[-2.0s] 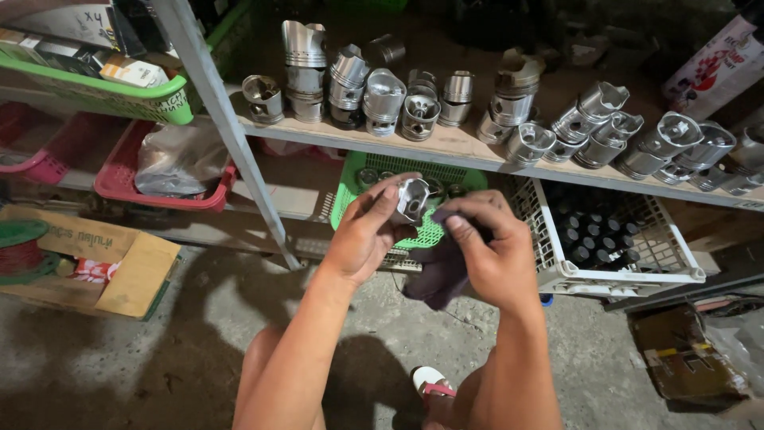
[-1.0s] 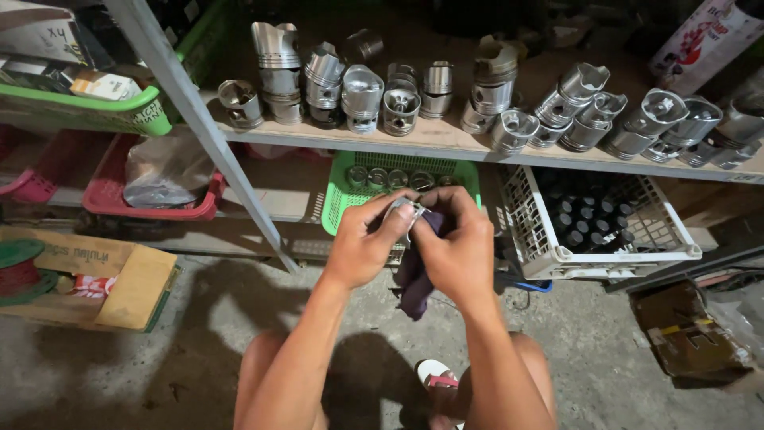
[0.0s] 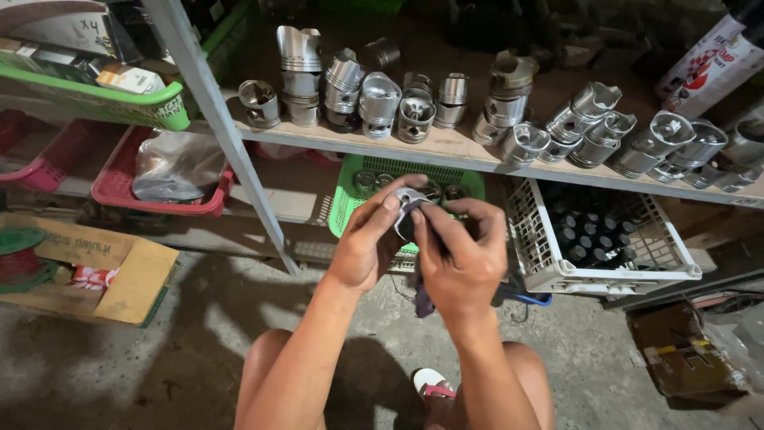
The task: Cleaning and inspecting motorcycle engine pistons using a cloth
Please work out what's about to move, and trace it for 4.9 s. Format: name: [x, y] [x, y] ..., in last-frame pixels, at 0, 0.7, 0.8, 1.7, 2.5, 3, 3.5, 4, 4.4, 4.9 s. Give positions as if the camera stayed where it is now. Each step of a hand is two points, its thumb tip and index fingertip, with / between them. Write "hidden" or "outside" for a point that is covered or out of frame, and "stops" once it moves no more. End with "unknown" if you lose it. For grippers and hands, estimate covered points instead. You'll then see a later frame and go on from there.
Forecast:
small shiny piston: [408, 209] [395, 197] [402, 198] [408, 231] [379, 213] [400, 224] [422, 240] [439, 229] [446, 221] [422, 222]
dark purple cloth: [424, 281] [409, 302] [411, 305] [430, 296] [396, 259] [403, 258] [436, 283] [444, 290] [448, 287] [444, 297]
green perforated basket with a row of pistons: [407, 202] [407, 202] [407, 202] [407, 202] [407, 207] [405, 208] [404, 221] [398, 243] stops
left hand: [395, 199]/[420, 180] [380, 188]/[394, 167] [390, 191]/[398, 174] [401, 245]/[393, 230] [359, 248]/[364, 244] [388, 251]/[393, 246] [398, 273]/[406, 272] [396, 296]/[406, 290] stops
right hand: [419, 213]/[424, 207] [392, 232]/[395, 211] [402, 228]/[405, 208] [415, 250]/[414, 240] [382, 225]/[380, 218] [406, 236]/[404, 235] [424, 253]/[425, 250] [441, 241]/[446, 237] [446, 229]/[450, 225] [425, 236]/[425, 226]

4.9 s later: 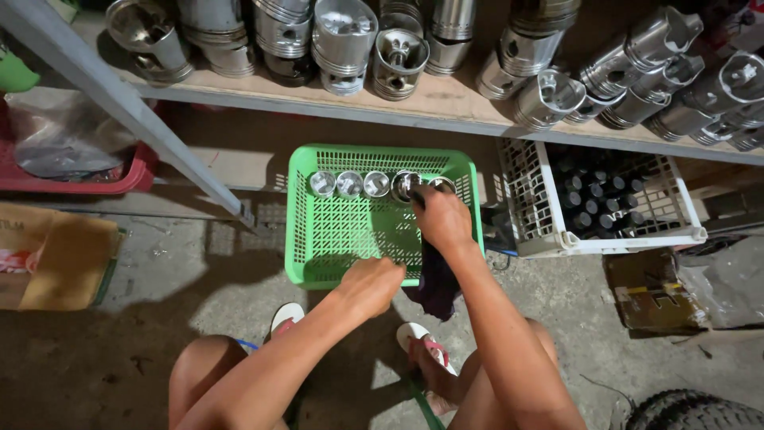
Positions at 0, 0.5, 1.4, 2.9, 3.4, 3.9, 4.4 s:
small shiny piston: [412, 189] [443, 186] [404, 177] hidden hidden hidden hidden
dark purple cloth: [436, 281] [441, 277] [419, 265] [434, 301] [490, 283] [537, 235] [546, 252]
green perforated basket with a row of pistons: [382, 216] [382, 214] [384, 201] [397, 167] [403, 190] stops
large tarnished piston: [541, 11] [541, 11] [541, 11] [541, 11] [541, 11] [541, 11] outside
left hand: [377, 288]/[394, 276] [380, 284]/[395, 274] [383, 268]/[388, 276] [388, 218]/[390, 217] [496, 190]/[502, 150] [590, 16]/[545, 1] [631, 54]/outside
right hand: [415, 207]/[415, 193] [445, 203]/[450, 197] [394, 199]/[403, 188] [417, 241]/[418, 241] [536, 189]/[547, 155] [576, 61]/outside [600, 57]/outside

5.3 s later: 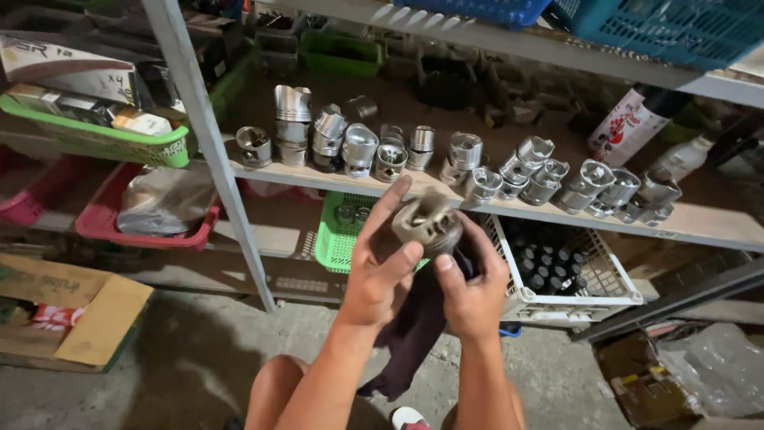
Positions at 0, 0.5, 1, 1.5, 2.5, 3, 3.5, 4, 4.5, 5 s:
dark purple cloth: [412, 328] [427, 349] [424, 347] [447, 337] [449, 329] [413, 341] [433, 337] [413, 320] [420, 332] [434, 346]
large tarnished piston: [426, 226] [423, 264] [423, 271] [426, 268] [435, 278] [432, 265] [428, 265] [386, 238] [402, 262] [417, 284]
left hand: [426, 251]/[409, 182] [426, 321]/[422, 231] [422, 319]/[437, 235] [457, 308]/[433, 235] [453, 324]/[436, 251] [449, 309]/[438, 230] [446, 303]/[429, 241] [364, 243]/[368, 220] [417, 301]/[395, 248] [432, 320]/[417, 266]
right hand: [436, 257]/[451, 215] [413, 308]/[444, 246] [423, 310]/[443, 250] [479, 249]/[464, 243] [450, 295]/[441, 269] [440, 273]/[439, 261] [436, 271]/[434, 256] [414, 270]/[415, 256] [420, 277]/[423, 258] [433, 291]/[425, 275]

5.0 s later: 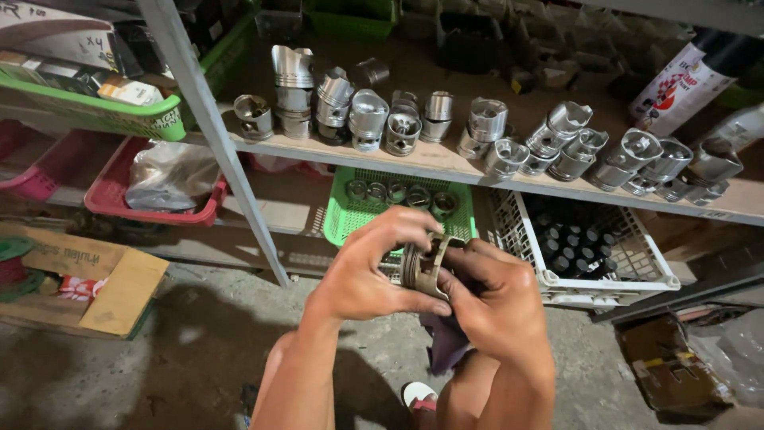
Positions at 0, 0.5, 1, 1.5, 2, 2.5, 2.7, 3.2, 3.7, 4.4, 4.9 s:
dark purple cloth: [445, 338] [435, 339] [407, 324] [404, 333] [399, 331] [414, 326] [406, 333] [406, 326] [413, 338] [418, 327] [418, 317]
large tarnished piston: [429, 265] [428, 254] [411, 244] [404, 244] [403, 241] [409, 244] [411, 244] [422, 248] [414, 262] [389, 227] [398, 232]
left hand: [443, 310]/[427, 251] [441, 313]/[425, 223] [379, 224]/[417, 218] [371, 230]/[408, 218] [368, 227]/[404, 213] [376, 233]/[420, 222] [385, 239]/[424, 222] [405, 244]/[432, 224] [390, 276]/[420, 231] [350, 194]/[390, 208] [357, 202]/[404, 204]
right hand: [446, 277]/[436, 259] [445, 269]/[440, 248] [417, 266]/[412, 242] [414, 263]/[411, 240] [408, 263]/[410, 244] [411, 257]/[407, 248] [413, 255]/[409, 243] [425, 263]/[418, 245] [427, 276]/[417, 260] [430, 245]/[435, 216] [416, 243]/[433, 209]

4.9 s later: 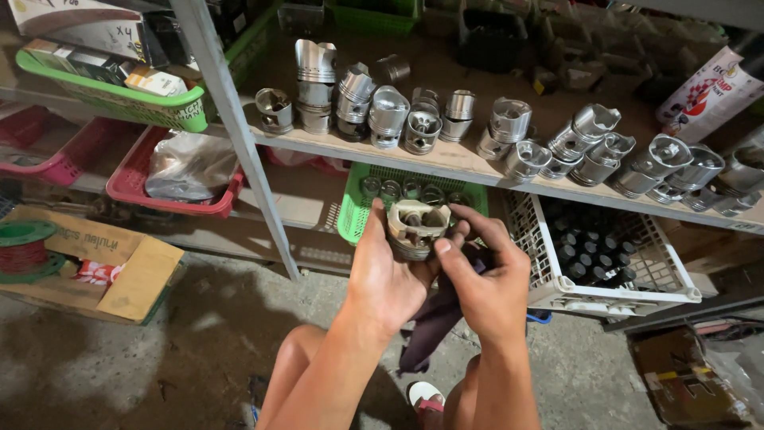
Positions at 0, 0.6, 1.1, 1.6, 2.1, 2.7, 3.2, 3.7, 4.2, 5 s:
dark purple cloth: [434, 317] [443, 318] [435, 319] [438, 318] [430, 319] [418, 319] [448, 310] [458, 282] [440, 316] [421, 324]
large tarnished piston: [418, 229] [433, 226] [435, 234] [435, 234] [427, 232] [422, 235] [415, 221] [415, 228] [434, 239] [426, 244]
left hand: [376, 197]/[425, 201] [385, 184]/[434, 198] [392, 191]/[434, 211] [393, 200]/[439, 214] [390, 197]/[424, 208] [385, 195]/[413, 205] [375, 177]/[416, 188] [378, 190]/[424, 187] [418, 220]/[443, 203] [418, 236]/[435, 218]
right hand: [436, 241]/[455, 207] [452, 234]/[463, 205] [455, 236]/[460, 209] [456, 239]/[463, 213] [447, 237]/[451, 210] [437, 246]/[441, 219] [494, 264]/[488, 216] [518, 242]/[529, 231] [435, 250]/[447, 232] [424, 263]/[439, 241]

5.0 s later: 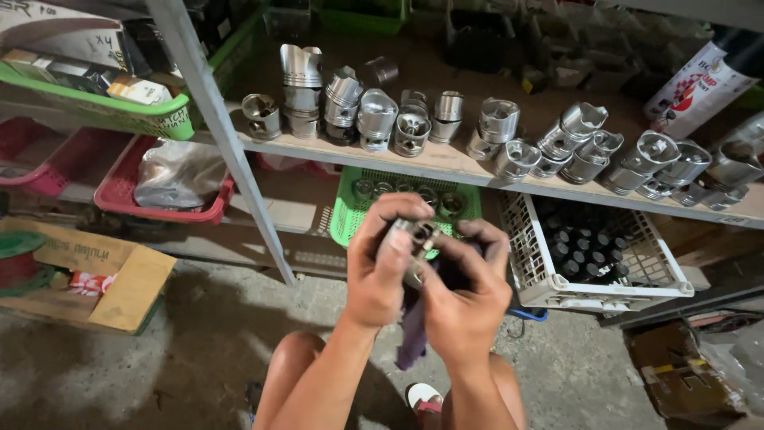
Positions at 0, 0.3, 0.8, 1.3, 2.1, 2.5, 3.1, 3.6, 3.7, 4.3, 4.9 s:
dark purple cloth: [414, 325] [416, 328] [408, 308] [439, 271] [397, 262] [391, 286] [401, 298] [416, 289] [421, 279] [400, 257] [414, 242]
large tarnished piston: [417, 245] [420, 250] [396, 225] [378, 231] [386, 213] [394, 217] [395, 228] [408, 227] [401, 223] [389, 212] [388, 215]
left hand: [408, 238]/[424, 218] [414, 237]/[430, 220] [355, 188]/[404, 189] [355, 193]/[392, 191] [366, 199]/[385, 179] [374, 202]/[394, 187] [373, 207]/[406, 207] [391, 206]/[412, 189] [384, 202]/[402, 185] [399, 210]/[403, 192] [405, 208]/[406, 192]
right hand: [415, 263]/[430, 241] [422, 268]/[419, 251] [444, 279]/[416, 229] [481, 233]/[489, 218] [405, 252]/[401, 229] [383, 289]/[383, 243] [390, 279]/[388, 255] [459, 222]/[447, 234] [484, 219]/[464, 220] [412, 236]/[453, 214] [434, 237]/[424, 228]

